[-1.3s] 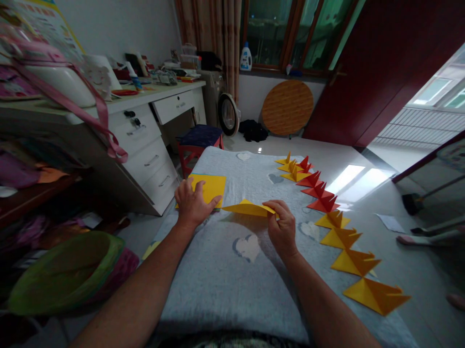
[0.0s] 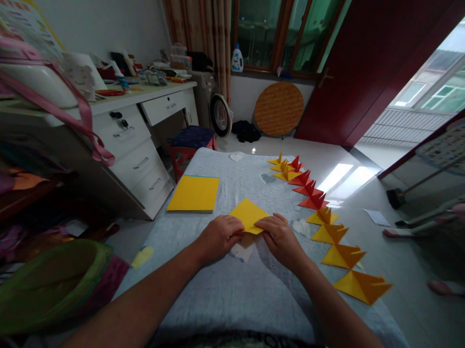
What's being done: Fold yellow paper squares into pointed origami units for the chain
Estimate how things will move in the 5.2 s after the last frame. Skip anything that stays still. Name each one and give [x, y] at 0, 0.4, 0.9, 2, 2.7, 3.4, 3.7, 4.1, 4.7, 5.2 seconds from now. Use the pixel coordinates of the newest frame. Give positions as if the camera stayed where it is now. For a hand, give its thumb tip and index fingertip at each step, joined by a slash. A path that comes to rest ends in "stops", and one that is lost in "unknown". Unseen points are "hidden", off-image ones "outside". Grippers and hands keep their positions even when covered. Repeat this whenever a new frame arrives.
yellow paper sheet: [248, 216] [248, 223] [246, 226] stops
left hand: [244, 238]/[245, 234] [237, 239]/[236, 241] [235, 238]/[237, 235] [231, 234]/[237, 233] [226, 233]/[234, 231] [226, 233]/[233, 230] [226, 233]/[235, 227] [226, 233]/[236, 228] [229, 233]/[235, 232] [237, 239]/[241, 239]
right hand: [264, 231]/[252, 228] [263, 231]/[263, 239] [264, 232]/[262, 235] [264, 230]/[260, 234] [263, 231]/[257, 230] stops

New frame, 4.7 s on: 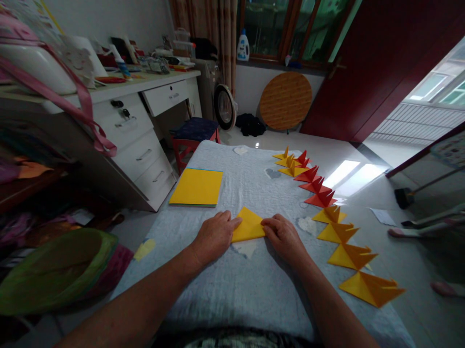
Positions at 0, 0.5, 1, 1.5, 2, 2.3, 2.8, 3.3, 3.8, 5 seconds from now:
left hand: [232, 228]/[238, 227] [241, 235]/[244, 234] [254, 268]/[254, 238] [248, 268]/[250, 238] [223, 269]/[230, 245] [208, 269]/[217, 246] [225, 265]/[234, 244] [226, 266]/[235, 247] [220, 262]/[229, 247] [233, 264]/[238, 243]
right hand: [266, 226]/[259, 226] [266, 226]/[259, 225] [270, 227]/[264, 228] [256, 248]/[247, 244] [246, 257]/[240, 242] [242, 264]/[236, 242] [238, 266]/[233, 240] [254, 266]/[254, 239] [281, 256]/[281, 236] [238, 269]/[238, 242]

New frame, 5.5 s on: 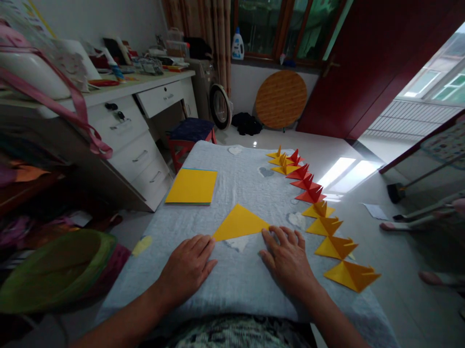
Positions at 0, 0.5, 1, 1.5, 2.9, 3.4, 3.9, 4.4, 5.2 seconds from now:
yellow paper sheet: [240, 223] [240, 224] [239, 223] [243, 224] [243, 238] [236, 231] [239, 234] [244, 232] [246, 221]
left hand: [213, 256]/[215, 244] [209, 253]/[210, 245] [228, 241]/[225, 224] [222, 240]/[230, 240] [227, 248]/[230, 254] [229, 248]/[238, 247] [237, 244]/[241, 239] [235, 239]/[242, 233] [229, 225]/[238, 212]
right hand: [263, 248]/[262, 233] [272, 239]/[273, 232] [255, 232]/[253, 213] [260, 228]/[252, 231] [264, 235]/[257, 227] [266, 247]/[250, 244] [253, 243]/[238, 231] [258, 244]/[244, 229] [261, 225]/[259, 216]

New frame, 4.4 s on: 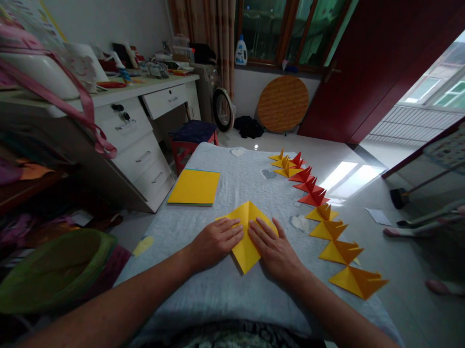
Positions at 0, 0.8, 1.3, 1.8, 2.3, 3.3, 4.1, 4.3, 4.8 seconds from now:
yellow paper sheet: [246, 234] [249, 223] [246, 225] stops
left hand: [238, 240]/[245, 235] [231, 226]/[240, 214] [227, 230]/[237, 223] [227, 228]/[238, 221] [227, 228]/[237, 221] [238, 231]/[246, 226] [239, 234]/[244, 227] [232, 240]/[241, 232] [199, 247]/[212, 241]
right hand: [260, 247]/[246, 231] [264, 227]/[261, 218] [263, 226]/[257, 227] [262, 224]/[256, 224] [262, 223]/[256, 224] [262, 224]/[255, 226] [250, 238]/[243, 229] [246, 243]/[242, 233] [237, 257]/[233, 234]

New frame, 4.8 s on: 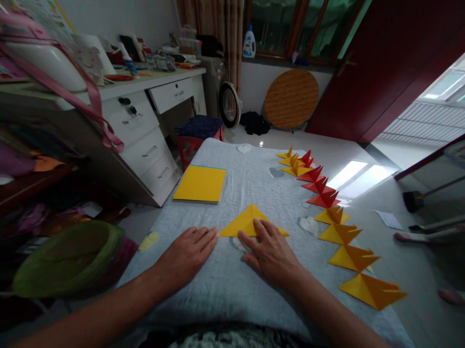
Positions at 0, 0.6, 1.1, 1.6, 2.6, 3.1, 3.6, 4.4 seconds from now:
left hand: [204, 245]/[217, 240] [236, 262]/[242, 238] [235, 261]/[240, 240] [229, 260]/[234, 240] [223, 255]/[226, 239] [232, 244]/[231, 216] [231, 232]/[241, 218] [231, 241]/[248, 227]
right hand: [242, 257]/[239, 233] [243, 260]/[240, 233] [271, 257]/[270, 234] [284, 260]/[286, 235] [267, 268]/[270, 239] [279, 244]/[280, 221] [275, 231]/[270, 233] [265, 240]/[255, 233]

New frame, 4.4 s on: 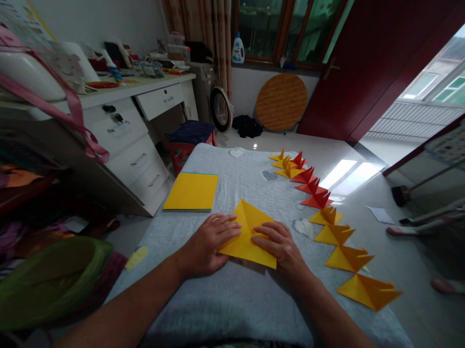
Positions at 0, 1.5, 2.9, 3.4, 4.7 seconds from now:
left hand: [226, 251]/[242, 235] [226, 230]/[231, 224] [222, 229]/[229, 222] [222, 230]/[228, 224] [228, 236]/[236, 227]
right hand: [260, 247]/[249, 240] [266, 232]/[267, 218] [265, 229]/[260, 228] stops

